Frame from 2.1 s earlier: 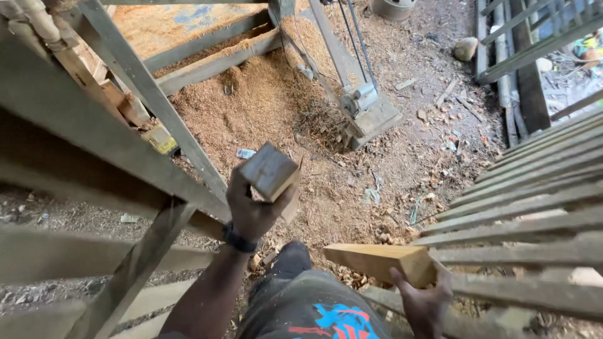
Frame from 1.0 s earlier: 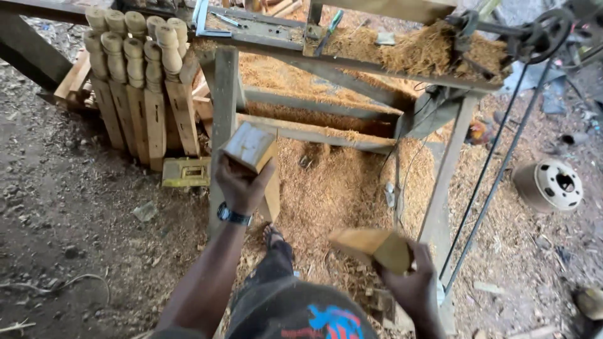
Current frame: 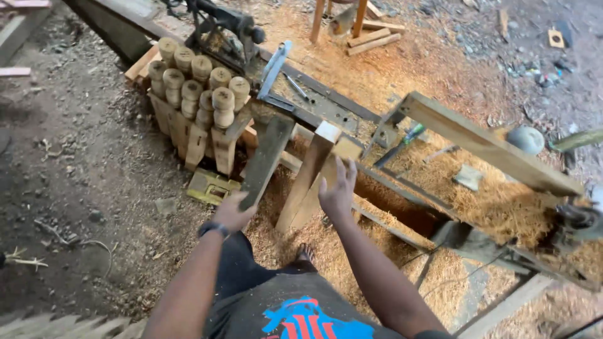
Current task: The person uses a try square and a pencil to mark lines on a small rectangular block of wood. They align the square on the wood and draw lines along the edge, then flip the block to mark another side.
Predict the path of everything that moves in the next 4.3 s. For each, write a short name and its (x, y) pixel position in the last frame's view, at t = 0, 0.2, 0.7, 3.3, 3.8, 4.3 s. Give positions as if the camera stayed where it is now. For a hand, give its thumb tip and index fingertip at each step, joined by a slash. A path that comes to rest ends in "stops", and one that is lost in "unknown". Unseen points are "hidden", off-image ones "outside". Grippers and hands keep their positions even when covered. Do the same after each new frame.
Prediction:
plain yellowish wooden block: (330, 179) (337, 165) stops
left hand: (254, 207)/(252, 197) (161, 254)/(152, 256) (113, 256)/(114, 257) outside outside outside
right hand: (322, 181)/(336, 158) (319, 202)/(325, 184) (242, 214)/(252, 206) outside outside outside

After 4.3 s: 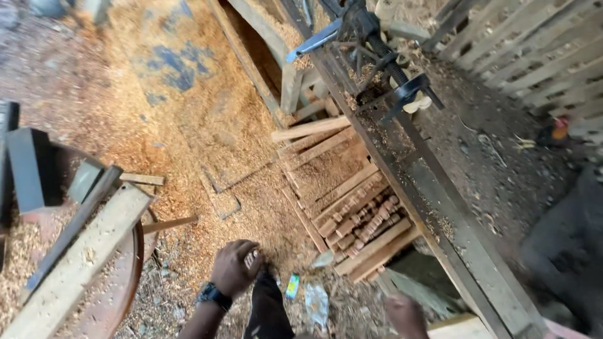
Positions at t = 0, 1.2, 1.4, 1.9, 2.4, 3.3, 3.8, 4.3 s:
pen with black tip: (307, 11) (307, 11) (307, 11) outside hidden hidden hidden hidden
left hand: (265, 257)/(261, 248) outside outside outside outside outside outside outside
right hand: (391, 303)/(390, 302) (305, 29)/(313, 30) (303, 36)/(311, 38) outside outside outside unknown

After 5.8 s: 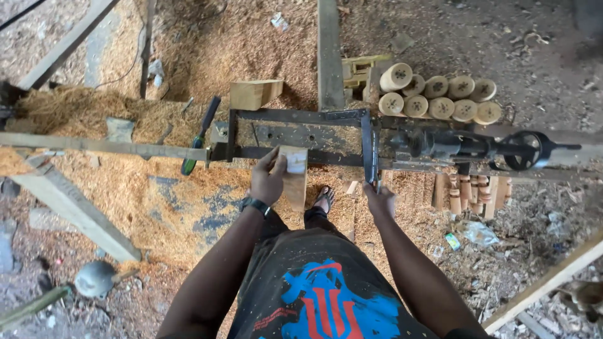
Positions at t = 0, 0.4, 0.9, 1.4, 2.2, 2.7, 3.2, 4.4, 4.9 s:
wooden block with whitish end: (294, 173) (294, 171) (301, 175) (298, 167) (271, 172) (279, 166) (280, 162) (285, 165) (289, 168)
try square with black handle: (367, 139) (366, 147) (363, 141) (371, 124) (316, 158) (278, 171) stops
pen with black tip: (380, 186) (380, 180) (381, 171) (382, 161) (346, 192) (319, 200) (320, 199) (330, 196) (329, 196)
left hand: (285, 155)/(280, 146) (283, 148)/(282, 143) (280, 151)/(277, 152) (304, 178)/(284, 138) (286, 199)/(259, 169) (286, 183)/(268, 161) (290, 185)/(272, 163) (284, 175)/(264, 151) (286, 178)/(266, 152)
right hand: (364, 186)/(369, 192) (355, 189)/(357, 192) (356, 166)/(353, 173) (365, 155)/(362, 175) (329, 189)/(334, 213) (302, 197)/(311, 221) (303, 195)/(311, 219) (309, 204)/(308, 200) (311, 205)/(307, 202)

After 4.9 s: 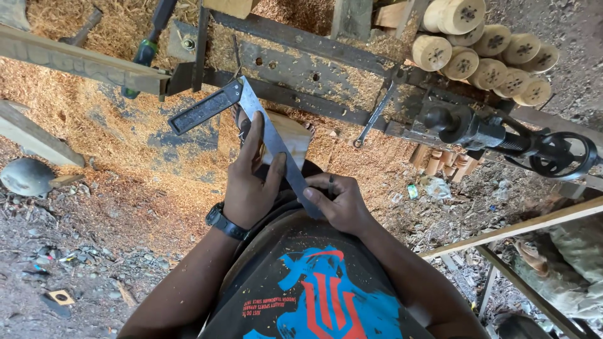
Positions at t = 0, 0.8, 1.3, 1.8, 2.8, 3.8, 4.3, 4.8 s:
wooden block with whitish end: (287, 141) (271, 129) (268, 118) (269, 117) (273, 122) stops
try square with black handle: (269, 134) (265, 129) (264, 124) (266, 124) (263, 119) (261, 120) (260, 119) (265, 125)
pen with black tip: (332, 182) (337, 160) (300, 151) (302, 149) (347, 147) (331, 155) (304, 149) (296, 155)
left hand: (281, 154)/(256, 111) (277, 155)/(254, 116) (278, 154)/(258, 118) (279, 154)/(257, 121) (274, 149)/(250, 105) (274, 146)/(248, 101) (277, 147)/(250, 104) (278, 155)/(258, 119)
right hand: (306, 189)/(300, 181) (332, 162)/(326, 152) (287, 142)/(290, 137) (285, 140)/(287, 131) (329, 139)/(325, 133) (312, 147)/(308, 143) (287, 137)/(284, 131) (279, 146)/(280, 132)

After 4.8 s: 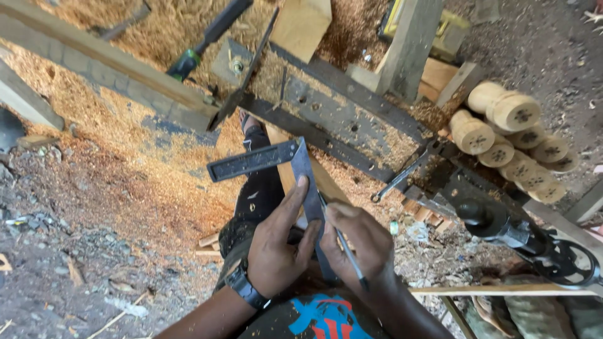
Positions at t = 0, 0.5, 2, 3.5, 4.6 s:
wooden block with whitish end: (316, 188) (307, 183) (319, 216) (327, 211) (336, 218)
try square with black handle: (309, 190) (309, 190) (265, 203) (346, 198) (347, 198)
pen with black tip: (343, 242) (344, 244) (411, 312) (291, 248) (291, 235)
left hand: (315, 224)/(305, 185) (315, 221)/(304, 181) (280, 226)/(249, 184) (333, 208)/(379, 196) (343, 218)/(388, 208)
right hand: (326, 226)/(330, 210) (330, 227)/(333, 210) (394, 289)/(379, 291) (268, 222)/(284, 210) (267, 219)/(276, 210)

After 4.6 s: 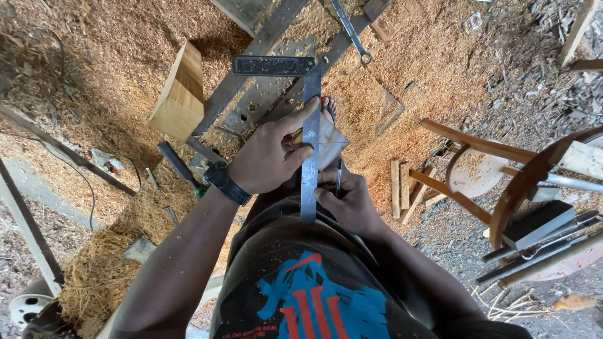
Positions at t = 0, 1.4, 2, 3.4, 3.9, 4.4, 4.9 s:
pen with black tip: (338, 178) (342, 175) (342, 175) (395, 156) (386, 155) (382, 154) (380, 155)
left hand: (313, 143)/(322, 93) (314, 163)/(317, 97) stops
right hand: (315, 193)/(309, 184) (319, 192)/(314, 184) (319, 191)/(314, 184) (389, 151)/(370, 144) (376, 150)/(364, 140) (370, 149)/(360, 138) (369, 151)/(360, 140)

